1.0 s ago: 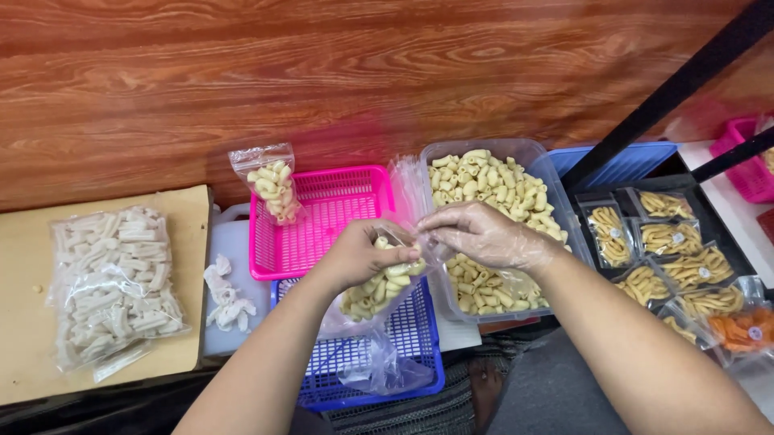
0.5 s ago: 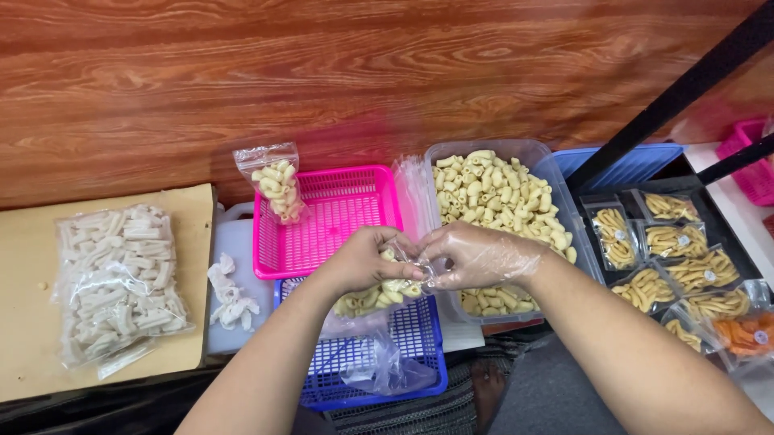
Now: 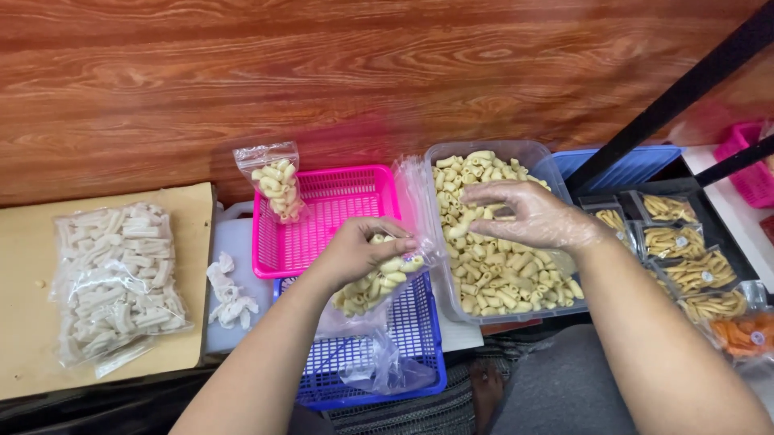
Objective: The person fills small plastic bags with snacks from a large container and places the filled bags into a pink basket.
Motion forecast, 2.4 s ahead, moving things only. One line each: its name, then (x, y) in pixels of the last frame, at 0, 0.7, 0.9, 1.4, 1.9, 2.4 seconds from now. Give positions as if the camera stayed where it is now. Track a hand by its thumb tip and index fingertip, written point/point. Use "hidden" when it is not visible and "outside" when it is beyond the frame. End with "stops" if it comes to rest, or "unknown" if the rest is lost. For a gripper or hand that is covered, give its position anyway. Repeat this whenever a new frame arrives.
small clear zip bag of pale snacks: (376, 277) (382, 265) (383, 267) (385, 270) (388, 272) (395, 268)
left hand: (420, 252)/(415, 240) (401, 212)/(408, 217) (403, 214)/(411, 218) (409, 224)/(415, 231) (425, 249)/(419, 223) (420, 230)/(411, 198)
right hand: (472, 229)/(463, 204) (424, 238)/(419, 211) (423, 255)/(414, 232) (422, 261)/(413, 260) (425, 239)/(418, 237) (423, 227)/(418, 204)

